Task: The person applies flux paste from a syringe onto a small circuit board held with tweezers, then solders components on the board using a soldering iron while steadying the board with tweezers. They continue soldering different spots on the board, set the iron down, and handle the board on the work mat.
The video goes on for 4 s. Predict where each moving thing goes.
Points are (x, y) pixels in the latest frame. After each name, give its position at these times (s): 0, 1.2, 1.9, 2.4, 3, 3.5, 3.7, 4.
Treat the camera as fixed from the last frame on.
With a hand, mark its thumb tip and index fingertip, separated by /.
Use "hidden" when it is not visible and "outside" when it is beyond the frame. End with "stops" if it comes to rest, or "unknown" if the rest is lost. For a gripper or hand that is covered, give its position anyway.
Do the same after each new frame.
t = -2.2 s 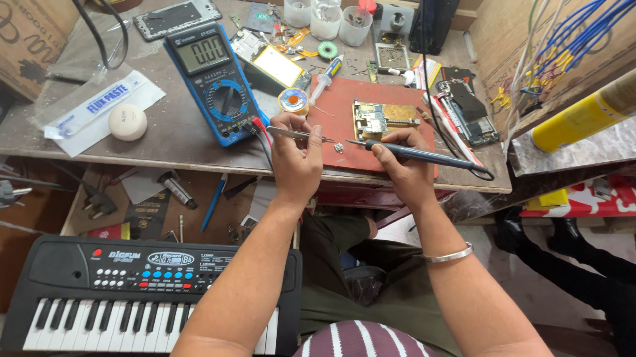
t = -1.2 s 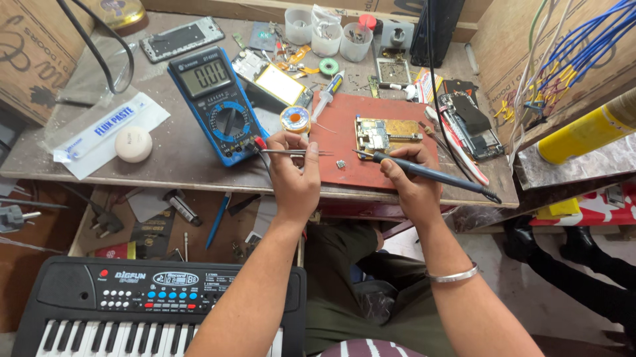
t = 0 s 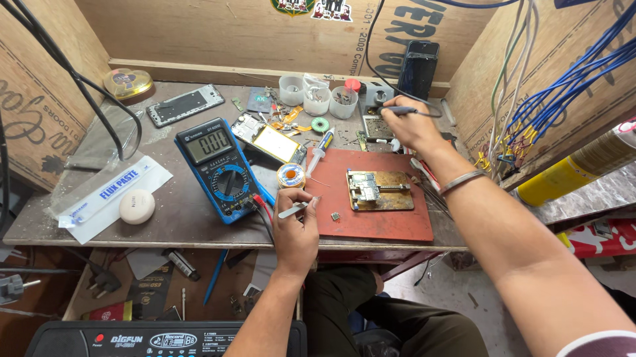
metal tweezers: (294, 209) (295, 209) (301, 180) (299, 174) (310, 198) stops
left hand: (315, 200)/(307, 198) (308, 204)/(307, 199) (295, 195)/(304, 192) (286, 198)/(291, 198) (273, 222)/(273, 170) (198, 244)/(262, 205) (179, 249)/(253, 208) (177, 258)/(254, 216)
right hand: (379, 104)/(381, 101) (414, 187)/(403, 180) (374, 305)/(366, 300) (376, 309)/(368, 305) (386, 196)/(396, 180) (356, 177)/(378, 137) (358, 175)/(381, 136) (358, 173)/(382, 136)

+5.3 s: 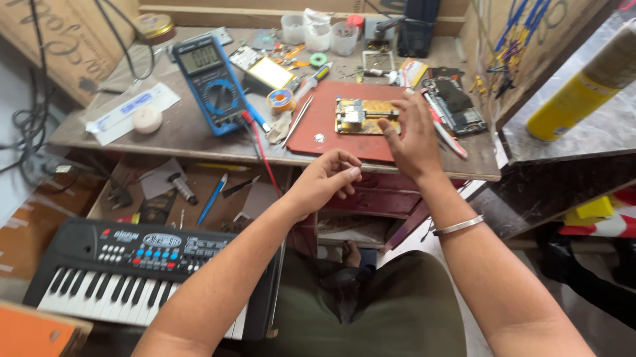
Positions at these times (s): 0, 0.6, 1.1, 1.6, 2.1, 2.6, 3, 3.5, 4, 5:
blue multimeter's rotary dial: (220, 96) (220, 96) (220, 96) (220, 96) (220, 96) (220, 96) (220, 96) (220, 96) (220, 96) (207, 85)
left hand: (353, 172)/(356, 168) (357, 186)/(360, 183) (349, 176)/(352, 174) (348, 183)/(348, 176) (347, 233)/(349, 218) (342, 235)/(341, 217) (343, 235)/(341, 216) (342, 235)/(341, 216) (345, 219)/(346, 208) (222, 81)/(211, 83)
right hand: (376, 118)/(394, 97) (386, 129)/(406, 109) (386, 129)/(406, 110) (384, 124)/(401, 109) (403, 113)/(405, 105) (404, 118)/(407, 104) (399, 121)/(407, 105) (397, 121)/(406, 106) (393, 122)/(402, 106) (384, 120)/(392, 103)

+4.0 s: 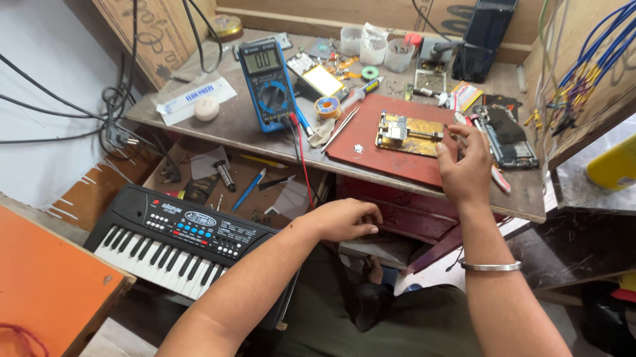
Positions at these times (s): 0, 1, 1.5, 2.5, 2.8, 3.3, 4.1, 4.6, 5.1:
blue multimeter's rotary dial: (273, 97) (267, 86) (267, 89) (269, 90) (269, 88) (279, 97) stops
left hand: (375, 233)/(377, 221) (281, 84)/(270, 85) (278, 82)/(268, 91) (276, 82)/(267, 95) (276, 80)/(267, 92) (281, 88)/(270, 96) (279, 90)/(269, 99) (365, 179)/(357, 180) (388, 221)/(378, 219)
right hand: (440, 144)/(452, 129) (431, 141)/(442, 125) (428, 143)/(436, 129) (428, 145)/(435, 131) (427, 142)/(435, 128) (429, 140)/(437, 127) (429, 141)/(436, 129) (432, 148)/(436, 138) (440, 148)/(444, 139)

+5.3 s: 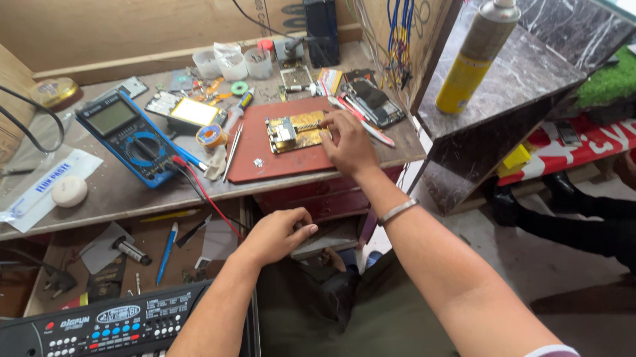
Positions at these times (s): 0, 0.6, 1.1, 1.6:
left hand: (315, 227)/(307, 225) (315, 232)/(310, 225) (318, 240)/(315, 227) (315, 246)/(314, 228)

